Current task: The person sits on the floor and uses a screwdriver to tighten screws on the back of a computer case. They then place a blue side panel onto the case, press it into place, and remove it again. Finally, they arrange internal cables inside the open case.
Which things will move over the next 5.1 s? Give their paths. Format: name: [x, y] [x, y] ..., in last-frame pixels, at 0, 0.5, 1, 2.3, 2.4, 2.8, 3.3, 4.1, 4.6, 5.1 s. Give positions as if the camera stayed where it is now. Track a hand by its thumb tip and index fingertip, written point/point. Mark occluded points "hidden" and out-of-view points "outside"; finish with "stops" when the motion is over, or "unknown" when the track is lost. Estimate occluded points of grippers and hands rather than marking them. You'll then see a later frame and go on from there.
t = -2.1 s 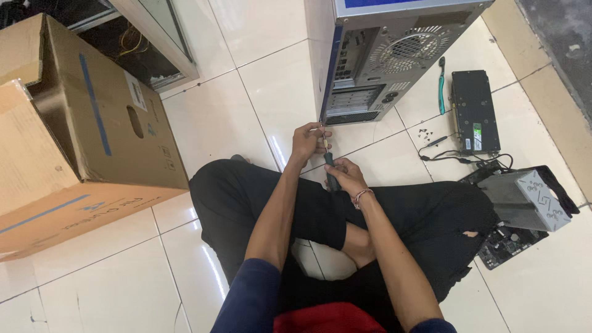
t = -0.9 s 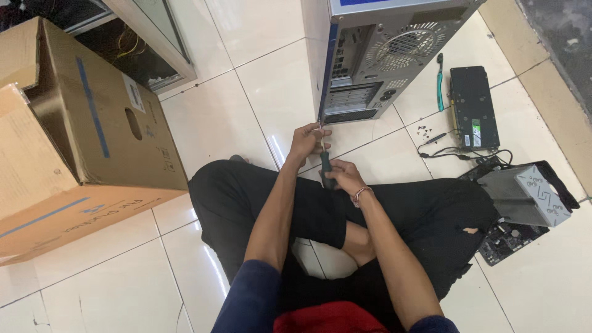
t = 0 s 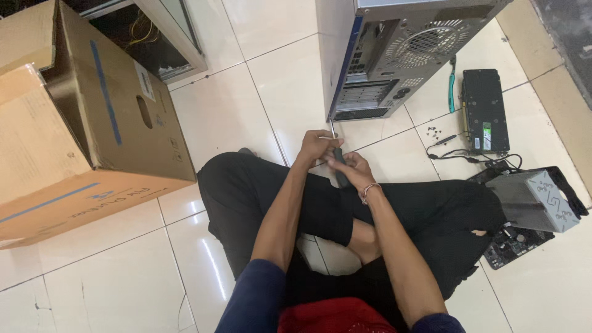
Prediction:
dark green-handled screwdriver: [339, 155] [339, 157] [338, 156] [336, 155] [336, 155] [335, 158] [365, 166] [408, 158] [389, 151] [389, 160]
left hand: [343, 143]/[337, 139] [342, 144]/[340, 136] [338, 143]/[340, 133] [338, 134]/[335, 127] [339, 133]/[333, 125] [331, 121]/[334, 120] [385, 127]/[387, 125] [428, 130]/[429, 124] [402, 138]/[403, 130] [391, 146]/[392, 140]
right hand: [327, 162]/[339, 159] [332, 168]/[342, 159] [328, 164]/[338, 159] [330, 161]/[334, 161] [331, 160]/[334, 162] [328, 164]/[335, 162] [361, 161]/[368, 158] [417, 153]/[413, 152] [390, 150]/[387, 149] [397, 151]/[402, 146]

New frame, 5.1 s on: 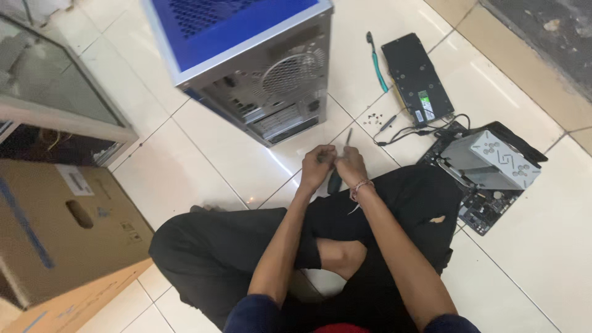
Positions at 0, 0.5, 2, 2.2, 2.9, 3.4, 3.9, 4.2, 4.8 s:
dark green-handled screwdriver: [339, 166] [329, 160] stops
blue and silver computer case: [254, 57] [254, 57] [222, 19] [225, 28] [235, 21] [232, 24] [227, 26] [225, 26] [229, 28]
left hand: [334, 154]/[335, 146] [264, 147]/[252, 147] [249, 137]/[233, 125] [245, 133]/[233, 120] [256, 135]/[239, 121] [256, 142]/[233, 115] [249, 136]/[218, 98] [247, 142]/[216, 98] [249, 135]/[216, 99]
right hand: [338, 160]/[346, 149] [296, 165]/[291, 157] [238, 130]/[253, 131] [228, 128]/[250, 128] [237, 132]/[253, 128] [248, 133]/[254, 131] [251, 122]/[251, 125] [247, 124]/[247, 127] [243, 130]/[247, 131]

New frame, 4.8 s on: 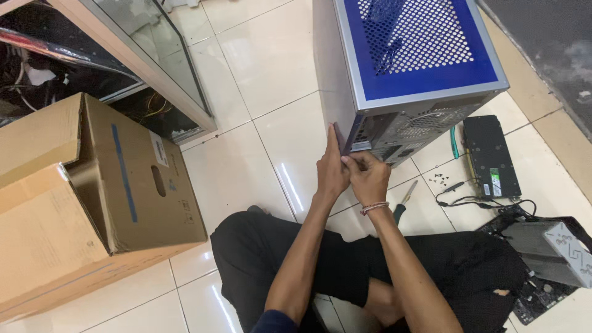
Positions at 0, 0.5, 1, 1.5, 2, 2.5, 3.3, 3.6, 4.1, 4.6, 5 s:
blue and silver computer case: [400, 76] [393, 72] [397, 68] [401, 74] [402, 78] [401, 84] [404, 90] [407, 95] [408, 102] [410, 104] [409, 94]
left hand: [349, 162]/[330, 122] [348, 164]/[327, 117] [347, 170]/[331, 127] [347, 179]/[337, 140] [352, 166]/[346, 139] [357, 157]/[348, 127] [359, 159]/[349, 131] [358, 156]/[347, 128] [339, 176]/[335, 138] [329, 185]/[331, 158] [333, 180]/[334, 156]
right hand: [345, 156]/[348, 158] [352, 154]/[354, 154] [356, 146]/[351, 154] [358, 161]/[354, 167] [357, 155]/[364, 150] [364, 144]/[370, 140] [361, 133]/[374, 142] [390, 161]/[392, 159] [370, 168]/[371, 163] [341, 160]/[356, 162] [347, 162]/[360, 162]

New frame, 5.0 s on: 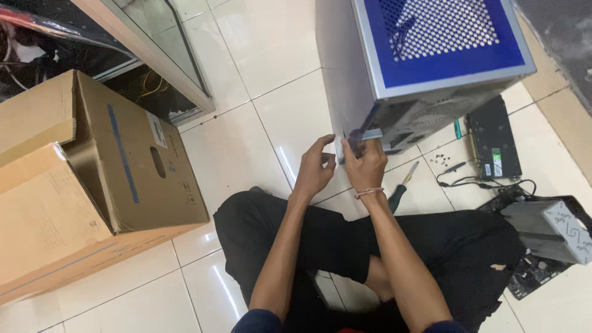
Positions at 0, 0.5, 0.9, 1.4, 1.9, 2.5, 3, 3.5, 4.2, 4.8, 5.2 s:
blue and silver computer case: [412, 69] [415, 73] [411, 62] [402, 44] [394, 22] [407, 11] outside outside outside [405, 22] [394, 26]
left hand: [332, 159]/[334, 135] [386, 157]/[357, 102] [413, 140]/[361, 70] [395, 146]/[360, 85] [337, 25]/[322, 14] outside outside [350, 10]/[331, 6] [353, 15]/[332, 5] [357, 140]/[346, 108] [332, 133]/[326, 119]
right hand: [346, 141]/[359, 141] [359, 162]/[374, 157] [378, 177]/[386, 173] [383, 82]/[383, 50] [358, 71]/[368, 23] [369, 55]/[373, 25] [376, 56]/[376, 24] [372, 56]/[377, 18] [393, 46]/[387, 11] [359, 18]/outside [326, 1]/outside

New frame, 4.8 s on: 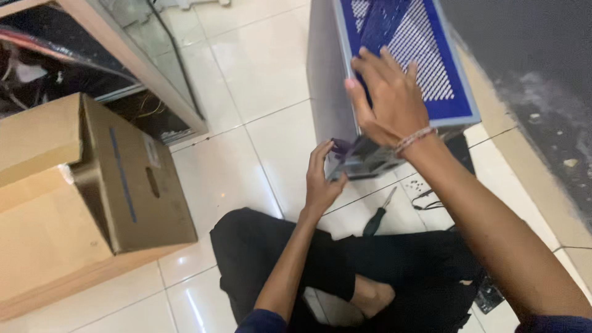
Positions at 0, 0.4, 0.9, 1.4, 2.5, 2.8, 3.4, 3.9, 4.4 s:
blue and silver computer case: [384, 79] [374, 79] [367, 89] [358, 81] [376, 85] [380, 85] [370, 91] [317, 102] [322, 105]
left hand: [342, 170]/[333, 143] [319, 162]/[314, 149] [319, 164]/[312, 146] [303, 161]/[300, 116] [314, 171]/[307, 125] [289, 146]/[292, 145] [278, 133]/[276, 144] [239, 139]/[223, 145] [250, 140]/[231, 145]
right hand: [349, 79]/[352, 62] [322, 62]/[332, 46] [319, 120]/[339, 86] [302, 94]/[319, 63] [435, 83]/[460, 119] [456, 88]/[454, 120] [462, 121]/[462, 121] [396, 142]/[383, 143] [390, 136]/[376, 138]

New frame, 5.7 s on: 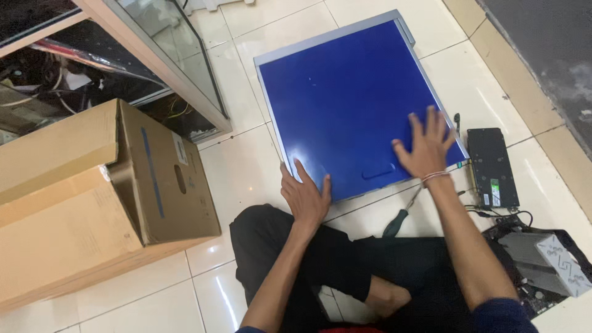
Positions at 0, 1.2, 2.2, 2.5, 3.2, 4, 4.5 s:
blue and silver computer case: [356, 111] [351, 113] [351, 122] [352, 127] [355, 127] [348, 123] [349, 128]
left hand: [330, 179]/[296, 160] [325, 38]/[324, 35] [327, 37]/[317, 37] [328, 49]/[318, 46] [337, 58]/[324, 39] [342, 47]/[336, 29] [347, 57]/[338, 36]
right hand: [395, 143]/[411, 116] [331, 137]/[341, 109] [333, 149]/[346, 120] [352, 121]/[359, 102] [351, 40]/[355, 26] [361, 36]/[370, 32] [369, 43]/[380, 30]

